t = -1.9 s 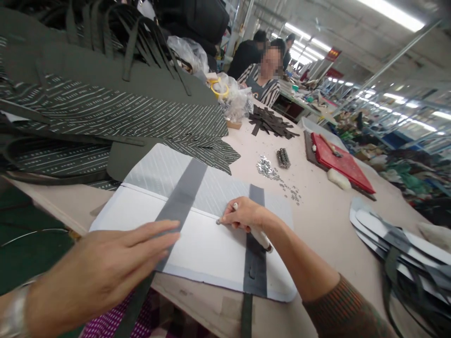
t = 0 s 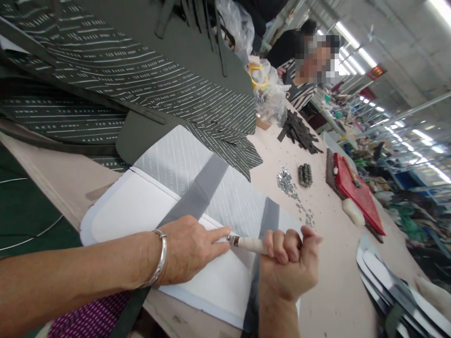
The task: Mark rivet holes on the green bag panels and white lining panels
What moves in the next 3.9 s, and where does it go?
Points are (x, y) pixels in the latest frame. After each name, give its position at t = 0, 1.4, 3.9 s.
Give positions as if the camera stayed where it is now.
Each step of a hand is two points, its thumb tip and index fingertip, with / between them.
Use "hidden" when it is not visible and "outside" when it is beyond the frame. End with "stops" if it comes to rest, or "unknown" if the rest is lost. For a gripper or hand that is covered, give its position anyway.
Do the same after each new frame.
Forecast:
white-handled metal hand tool: (259, 246) (236, 224) hidden
left hand: (205, 250)/(226, 245) (209, 253)/(214, 249) outside/(325, 319)
right hand: (315, 232)/(304, 231) (232, 188)/(221, 198) unknown

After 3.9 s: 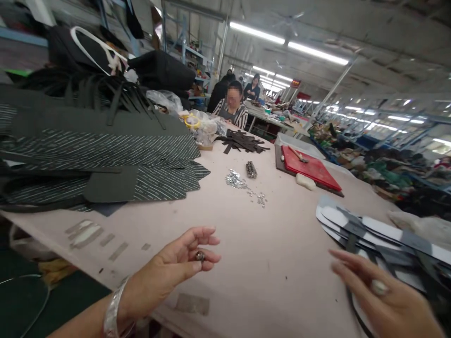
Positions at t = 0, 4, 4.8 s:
green bag panel with white lining and strap: (106, 136) (208, 264) (188, 282)
left hand: (208, 262)/(212, 235) (190, 225)/(192, 217) (204, 235)/(200, 228)

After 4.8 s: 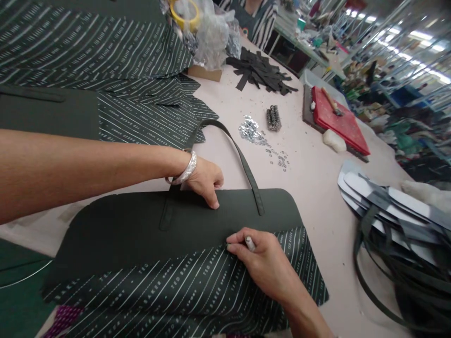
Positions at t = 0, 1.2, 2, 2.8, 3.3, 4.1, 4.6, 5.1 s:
white-handled metal hand tool: (251, 244) (244, 250) (242, 253) (252, 254) (247, 251) (239, 248) (237, 254) (243, 272)
green bag panel with white lining and strap: (197, 255) (193, 266) (191, 267) (197, 267) (198, 266) (196, 264) (195, 264) (201, 257)
small pronged metal fitting: hidden (224, 248) (223, 250) (231, 247) (229, 252) (224, 248) (223, 250) (245, 272)
left hand: (216, 207)/(210, 197) (219, 230)/(223, 225) (225, 228)/(221, 229) (223, 220)/(220, 226) (222, 218)/(221, 224) (228, 223)/(223, 230) (223, 221)/(220, 224) (235, 247)/(237, 235)
right hand: (231, 245)/(226, 248) (227, 249)/(230, 255) (225, 253)/(228, 256) (237, 251)/(235, 254) (242, 252)/(232, 255) (231, 247)/(233, 252) (227, 252)/(226, 253) (255, 272)/(248, 276)

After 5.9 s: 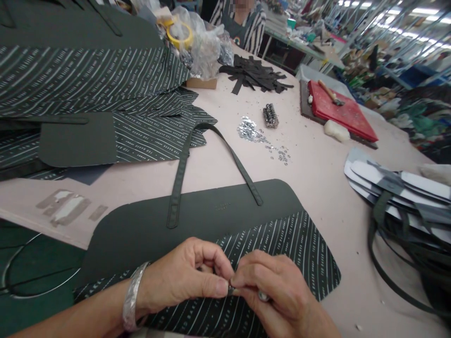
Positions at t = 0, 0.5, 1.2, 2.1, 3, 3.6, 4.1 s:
white-handled metal hand tool: (264, 296) (269, 310) (254, 245) (245, 238) (249, 236) (249, 239) (247, 244)
small pronged metal fitting: (231, 287) (232, 302) (234, 240) (227, 238) stops
left hand: (234, 293)/(227, 287) (232, 304)/(225, 301) (204, 210)/(205, 186) (230, 216)/(225, 217) (231, 217)/(223, 221) (220, 215)/(227, 219) (226, 208)/(231, 214)
right hand: (242, 286)/(238, 294) (240, 302)/(236, 306) (241, 243)/(239, 248) (233, 237)/(233, 241) (232, 236)/(242, 238) (232, 241)/(238, 238) (233, 244)/(233, 249)

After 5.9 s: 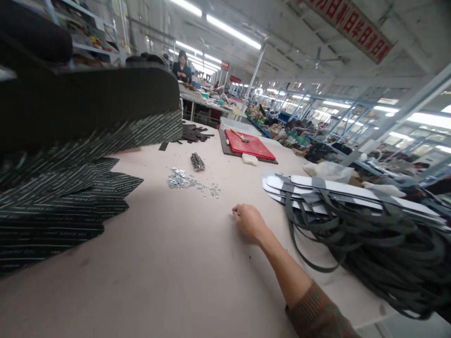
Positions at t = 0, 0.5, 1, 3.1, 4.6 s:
white-handled metal hand tool: hidden (244, 206) (217, 221) (121, 249) (140, 246)
green bag panel with white lining and strap: hidden hidden (58, 309) (78, 297) (78, 297)
small silver washer: hidden hidden (196, 209) (117, 271) (121, 271)
right hand: (235, 213)/(232, 212) (215, 202)/(218, 200) (197, 206)/(199, 215) (115, 270)/(124, 268) (127, 223)/(132, 231)

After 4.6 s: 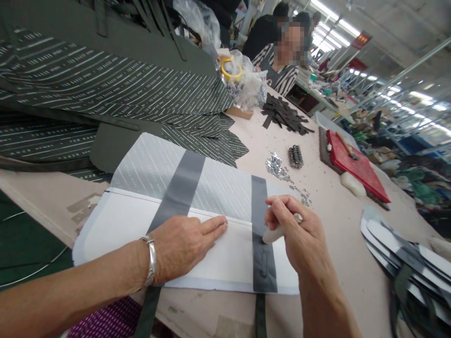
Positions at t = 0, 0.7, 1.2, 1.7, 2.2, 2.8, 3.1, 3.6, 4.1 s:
white-handled metal hand tool: (280, 230) (256, 223) (251, 222) (251, 222) (241, 213) (240, 217) (242, 216) (221, 205) (205, 203)
left hand: (206, 240)/(225, 228) (204, 240)/(224, 230) (205, 241)/(224, 230) (205, 240)/(223, 230) (206, 242)/(224, 229) (207, 241)/(224, 229) (206, 240)/(223, 231) (205, 241)/(216, 235) (204, 241)/(215, 234)
right hand: (275, 200)/(267, 207) (289, 201)/(284, 210) (292, 200)/(283, 206) (297, 200)/(284, 206) (274, 186)/(262, 196) (278, 194)/(265, 202) (281, 190)/(270, 197) (213, 180)/(206, 194) (185, 186)/(182, 201)

